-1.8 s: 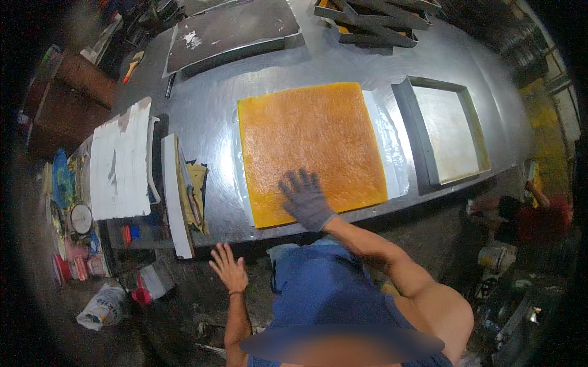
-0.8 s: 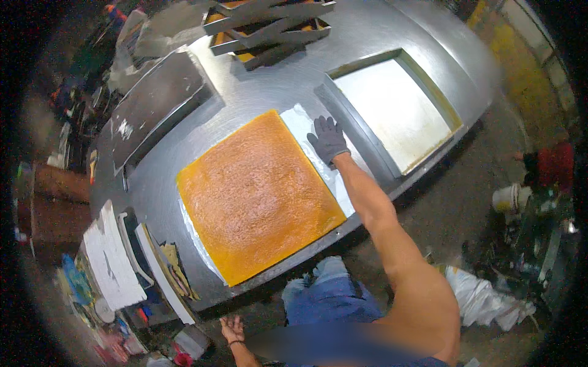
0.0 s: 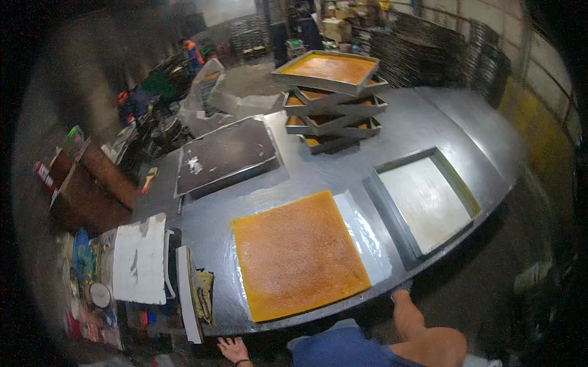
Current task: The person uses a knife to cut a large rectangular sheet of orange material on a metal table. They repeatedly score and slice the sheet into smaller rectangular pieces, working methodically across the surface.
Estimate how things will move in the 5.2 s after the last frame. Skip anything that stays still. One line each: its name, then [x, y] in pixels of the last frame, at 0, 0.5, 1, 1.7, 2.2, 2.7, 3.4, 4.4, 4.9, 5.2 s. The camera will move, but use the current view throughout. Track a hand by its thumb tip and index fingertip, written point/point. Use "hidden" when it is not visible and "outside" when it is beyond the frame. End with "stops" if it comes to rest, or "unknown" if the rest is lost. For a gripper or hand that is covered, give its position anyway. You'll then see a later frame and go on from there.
long knife with dark handle: [199, 295] [199, 295] [200, 287] [298, 286] [283, 294] [292, 287] [293, 287] [292, 293] [295, 286] [293, 287]
long pale straightedge guide: [187, 295] [187, 295] [187, 295] [188, 294] [236, 271] [254, 266] [256, 266] stops
left hand: [215, 344]/[220, 338] [223, 345]/[223, 342] [181, 326]/[185, 328] [200, 306]/[182, 291] [256, 285]/[235, 268] [272, 276]/[255, 262] [272, 278]/[253, 262] [259, 311]/[261, 302] [269, 324]/[270, 315] [272, 326]/[271, 315]
right hand: [397, 273]/[407, 271] [428, 238]/[435, 231] [209, 303]/[208, 290] [299, 317]/[307, 316] [277, 332]/[283, 332] [282, 319]/[291, 320] [286, 317]/[294, 321] [287, 317]/[293, 320] stops

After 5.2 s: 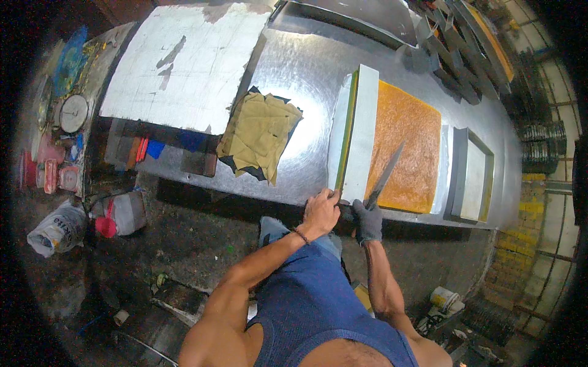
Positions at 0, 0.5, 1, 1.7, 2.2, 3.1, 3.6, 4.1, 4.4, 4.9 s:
long knife with dark handle: [384, 177] [383, 177] [382, 177] [384, 179] [423, 165] [371, 104] [373, 101] [374, 104] [375, 103] [369, 111]
long pale straightedge guide: [362, 134] [362, 134] [360, 134] [359, 134] [355, 135] [347, 131] [350, 133] [348, 132] [346, 133] [342, 133]
left hand: [336, 208]/[338, 193] [363, 167]/[344, 137] [372, 153]/[350, 120] [372, 151]/[350, 119] [347, 135]/[347, 105] [344, 157]/[357, 115] [344, 157]/[358, 113] [341, 152]/[355, 112] [338, 139]/[354, 111] [335, 134]/[352, 110]
right hand: [356, 202]/[357, 205] [354, 203]/[356, 207] [353, 204]/[356, 205] [358, 205]/[359, 207] [400, 199]/[411, 188] [364, 119]/[370, 114] [365, 116]/[369, 113] [365, 120]/[369, 120] [367, 120]/[370, 118] [361, 133]/[363, 130]

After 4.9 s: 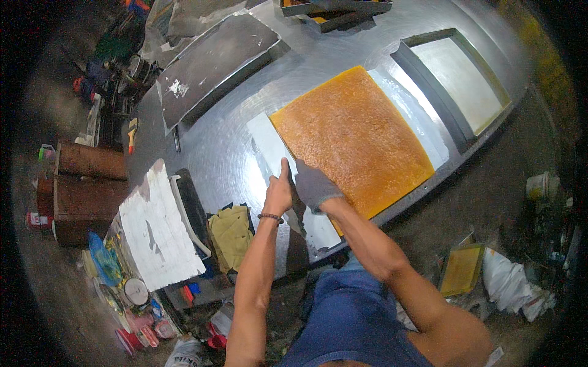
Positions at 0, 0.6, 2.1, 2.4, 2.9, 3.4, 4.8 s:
long knife with dark handle: [288, 150] [295, 163] [331, 220] [338, 233] [340, 235] [341, 237] [289, 145]
left hand: [288, 189]/[283, 157] [292, 195]/[279, 156] [295, 196]/[276, 155] [294, 194]/[275, 153] [294, 194]/[275, 153] [295, 193]/[275, 153] [297, 198]/[278, 158]
right hand: [297, 177]/[300, 168] [307, 191]/[309, 181] [338, 244]/[336, 230] [344, 254]/[343, 240] [349, 265]/[349, 246] [352, 271]/[352, 252] [296, 174]/[297, 155]

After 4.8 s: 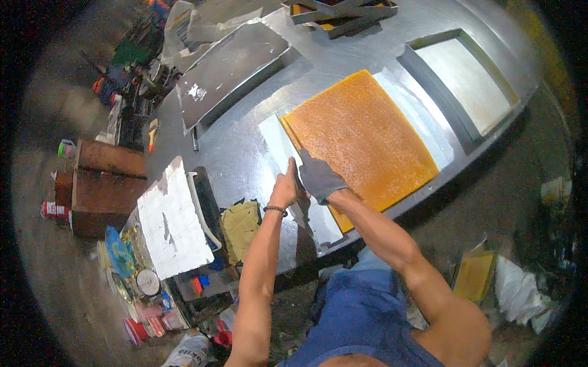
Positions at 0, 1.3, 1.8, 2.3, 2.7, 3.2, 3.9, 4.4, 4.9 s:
long knife with dark handle: [297, 145] [382, 282] [348, 194] [378, 180] [377, 179] [378, 179] [385, 178] [383, 180] [337, 141]
long pale straightedge guide: [300, 181] [305, 177] [306, 179] [325, 165] [326, 164] [327, 164] [330, 163] [330, 162] [325, 166]
left hand: [306, 196]/[288, 158] [312, 187]/[293, 151] [320, 175]/[288, 152] [342, 164]/[308, 145] [343, 166]/[311, 146] [344, 162]/[312, 146] [344, 167]/[315, 140] [345, 169]/[316, 141] [339, 178]/[311, 147]
right hand: [303, 172]/[305, 155] [378, 309]/[388, 294] [341, 235]/[350, 232] [364, 225]/[369, 223] [367, 222]/[371, 224] [368, 222]/[372, 224] [372, 219]/[374, 219] [371, 222]/[376, 222] [348, 171]/[350, 149]

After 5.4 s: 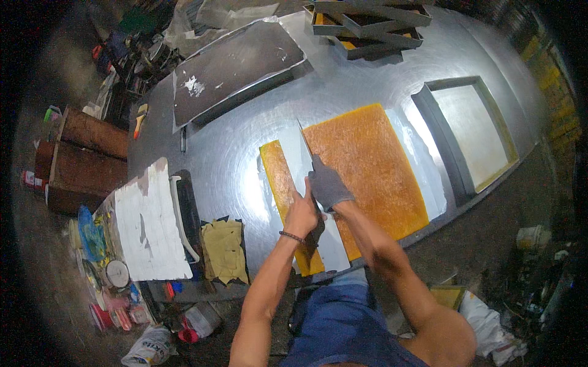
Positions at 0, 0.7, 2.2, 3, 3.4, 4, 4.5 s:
long knife with dark handle: [308, 147] [308, 149] [319, 180] [325, 205] [332, 220] [344, 247] [347, 252]
long pale straightedge guide: [314, 198] [312, 199] [309, 201] stops
left hand: [323, 217]/[304, 177] [321, 217]/[305, 177] [308, 212]/[299, 174] stops
right hand: [310, 175]/[316, 161] [311, 180]/[317, 163] [323, 213]/[327, 197] [331, 234]/[333, 219] [336, 247]/[338, 231] [345, 266]/[345, 249] [350, 279]/[351, 261]

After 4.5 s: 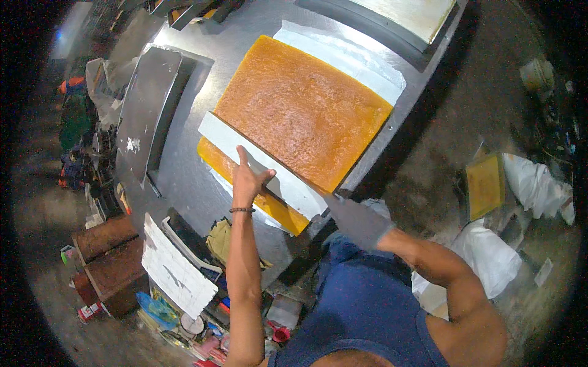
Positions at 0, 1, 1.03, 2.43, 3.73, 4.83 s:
long knife with dark handle: [319, 191] [341, 212] [343, 214] [230, 125] [316, 146] [342, 123]
long pale straightedge guide: [262, 166] [262, 169] [263, 169] [267, 162] [263, 160] [281, 133]
left hand: [273, 173]/[236, 148] [271, 173]/[234, 148] [271, 173]/[234, 148] [269, 171]/[246, 147] [276, 147]/[236, 145] [300, 126]/[255, 120]
right hand: [338, 217]/[330, 198] [360, 233]/[352, 214] [361, 233]/[353, 214] [244, 143]/[247, 133] [327, 198]/[340, 187] [350, 172]/[358, 169]

